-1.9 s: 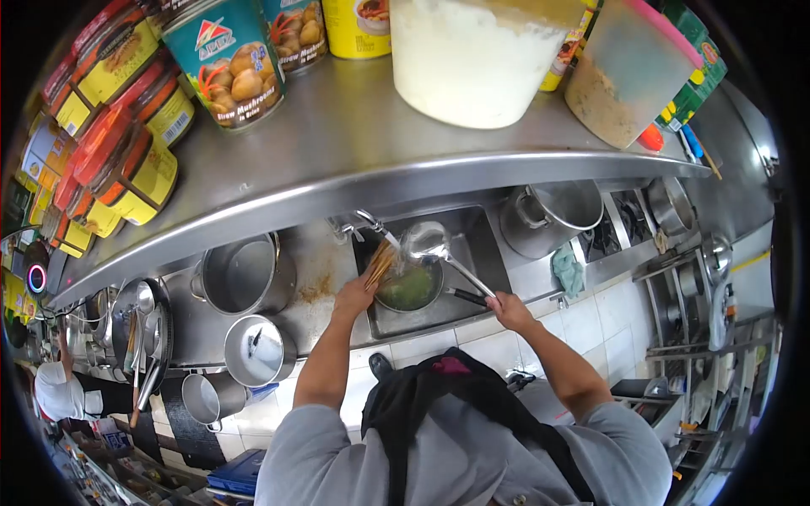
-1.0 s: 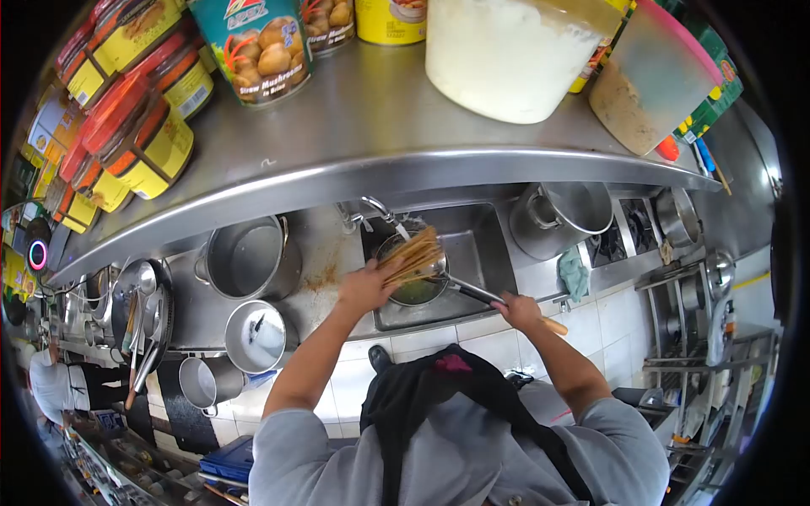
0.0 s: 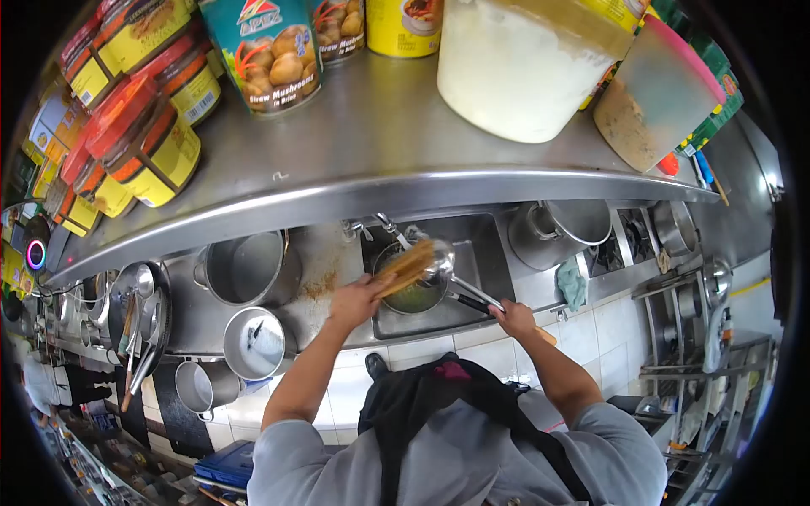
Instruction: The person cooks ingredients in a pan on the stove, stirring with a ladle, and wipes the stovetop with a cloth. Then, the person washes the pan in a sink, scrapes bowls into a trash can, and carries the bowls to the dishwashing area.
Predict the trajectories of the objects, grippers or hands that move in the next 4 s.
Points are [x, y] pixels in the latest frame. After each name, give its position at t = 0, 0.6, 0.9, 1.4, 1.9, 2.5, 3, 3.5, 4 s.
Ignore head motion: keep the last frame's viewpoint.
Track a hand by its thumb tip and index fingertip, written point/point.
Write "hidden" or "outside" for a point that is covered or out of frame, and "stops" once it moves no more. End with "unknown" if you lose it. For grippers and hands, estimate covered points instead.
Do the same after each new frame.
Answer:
steel ladle with wooden handle: [466, 286] [464, 272] [463, 280] [463, 290] [465, 292] [456, 285] [468, 294] [445, 287] [460, 298]
bamboo wok brush: [404, 268] [383, 268] [391, 274] [380, 266] [390, 272] [389, 283] [365, 279] [376, 265] [392, 271]
left hand: [376, 293]/[389, 268] [377, 304]/[382, 276] [384, 297]/[384, 274] [380, 294]/[378, 275] [380, 291]/[384, 282] [384, 295]/[384, 283] [363, 301]/[360, 282] [369, 296]/[368, 272] [394, 296]/[395, 273]
right hand: [490, 306]/[502, 307] [481, 304]/[490, 315] [482, 312]/[489, 327] [480, 318]/[486, 336] [480, 317]/[487, 336] [475, 316]/[484, 325] [486, 315]/[498, 318] [474, 310]/[486, 308] [458, 300]/[462, 309]

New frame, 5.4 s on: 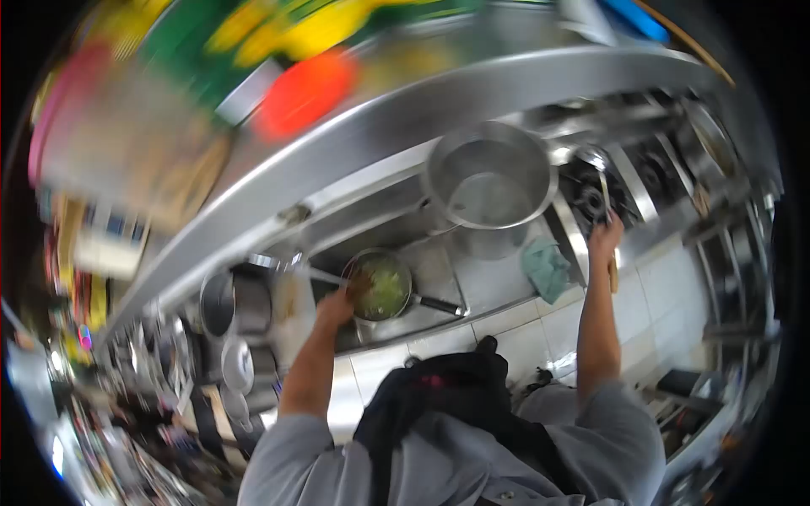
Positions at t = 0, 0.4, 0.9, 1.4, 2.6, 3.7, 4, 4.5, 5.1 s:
steel ladle with wooden handle: [605, 200] [592, 238] stops
bamboo wok brush: [358, 286] [386, 291] [377, 290] [286, 313] [274, 316] stops
frying pan with black handle: [378, 285] [376, 284] [368, 288] [368, 288] [402, 323] [329, 337] stops
round metal mesh sink strainer: [295, 214] [295, 214] [295, 214] [295, 214] [379, 295] [297, 336] [318, 346] [323, 350] [301, 348]
left hand: [353, 299]/[346, 284] [380, 306]/[382, 303] [366, 303]/[368, 302] [286, 347]/[282, 330] [385, 303]/[380, 277] [307, 341]/[299, 321] [320, 351]/[316, 329] [320, 354]/[315, 334] [306, 357]/[309, 340]
right hand: [600, 223]/[606, 209] [425, 303]/[428, 294] [386, 308]/[406, 320] [386, 332]/[393, 333] [427, 415]/[434, 408] [395, 369]/[394, 364] [396, 361]/[394, 355] [398, 352]/[398, 343] [398, 352]/[397, 345]

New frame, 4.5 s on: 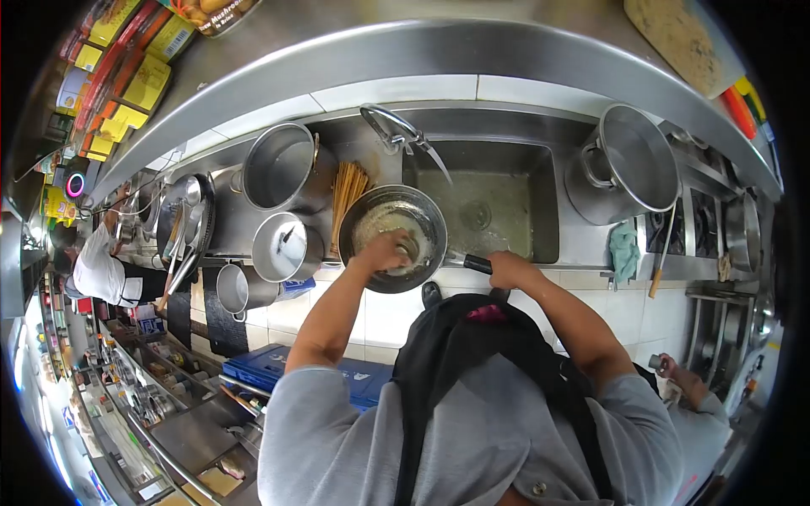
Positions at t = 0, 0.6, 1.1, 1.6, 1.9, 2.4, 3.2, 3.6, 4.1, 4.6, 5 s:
round metal mesh sink strainer: [406, 249] [377, 241] [373, 210] [377, 228] [399, 225] [395, 222] [358, 249] [355, 235] [394, 219] [388, 212] [357, 216]
left hand: [401, 254]/[397, 230] [379, 253]/[387, 234] [392, 215]/[374, 199] [383, 217]/[360, 215] [395, 219]/[375, 209] [389, 221]/[372, 213] [362, 234]/[354, 234] [361, 222]/[354, 220] [380, 206]/[376, 204] [386, 206]/[383, 205] [367, 210]/[363, 210]
right hand: [497, 275]/[493, 266] [495, 275]/[490, 267] [494, 281]/[487, 273] [487, 288]/[482, 280] [488, 286]/[482, 277] [487, 287]/[482, 277] [452, 284]/[466, 289] [453, 277]/[468, 283] stops

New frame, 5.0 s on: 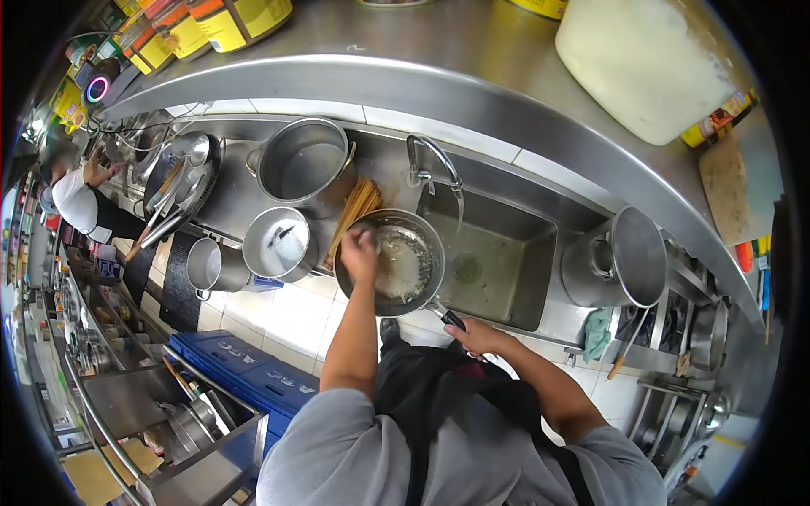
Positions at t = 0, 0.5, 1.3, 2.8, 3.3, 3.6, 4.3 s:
round metal mesh sink strainer: [363, 237] [421, 255] [381, 214] [385, 239] [367, 256] [410, 242] [422, 245]
left hand: [377, 234]/[372, 233] [424, 246]/[423, 238] [382, 225]/[384, 218] [398, 236]/[398, 232] [383, 255]/[380, 246] [400, 238]/[397, 227] [418, 237]/[422, 229]

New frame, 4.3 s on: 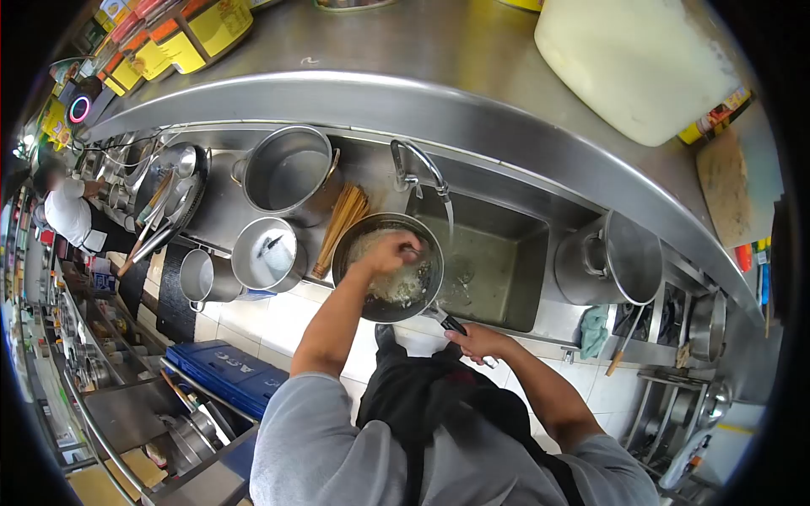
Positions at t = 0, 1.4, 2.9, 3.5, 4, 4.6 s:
frying pan with black handle: [387, 267] [401, 265] [397, 264] [465, 260] [476, 261] [482, 258]
round metal mesh sink strainer: [411, 250] [384, 250] [396, 284] [454, 213] hidden hidden
left hand: [407, 243]/[410, 235] [385, 245]/[385, 242] [400, 277]/[397, 277] [454, 213]/[454, 209] [478, 169]/[478, 158] [343, 258]/[328, 232]
right hand: [445, 330]/[461, 341] [460, 327]/[466, 333] [458, 322]/[472, 332] [482, 342]/[487, 337] [492, 333]/[497, 331] [503, 339]/[511, 324]

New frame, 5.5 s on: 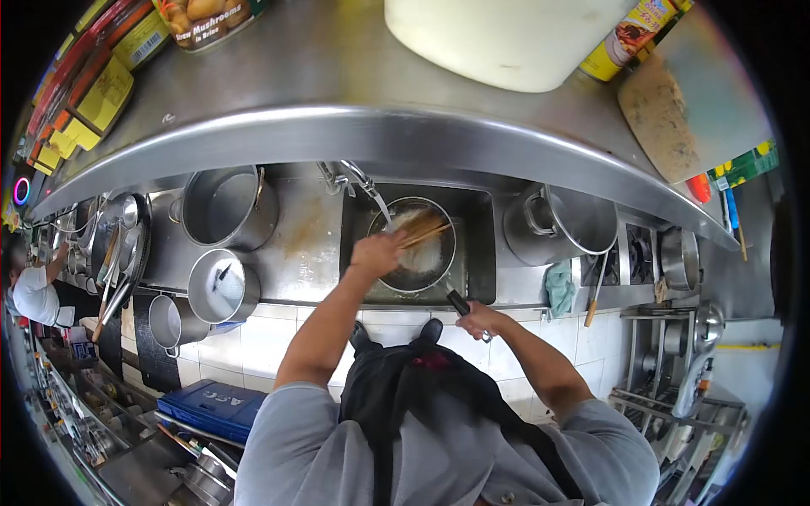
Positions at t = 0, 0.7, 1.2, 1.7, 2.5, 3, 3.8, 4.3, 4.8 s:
bamboo wok brush: [416, 231] [381, 244] [421, 259] [379, 260] [282, 249] [282, 249] [282, 249] hidden hidden
frying pan with black handle: [411, 244] [414, 247] [401, 249] [408, 248] [444, 230] [446, 230] [466, 290] [580, 378] [563, 313]
left hand: [394, 254]/[397, 236] [386, 277]/[381, 261] [391, 270]/[395, 253] [359, 288]/[362, 265] [426, 268]/[436, 254] [405, 257]/[413, 248] [347, 181]/[352, 180] [470, 268]/[466, 267] [592, 308]/[593, 292]
right hand: [459, 322]/[465, 314] [462, 320]/[466, 312] [448, 327]/[456, 319] [458, 324]/[466, 317] [479, 325]/[487, 314] [483, 319]/[484, 310] [513, 382]/[516, 373] [546, 421]/[546, 418] [555, 328]/[551, 325]

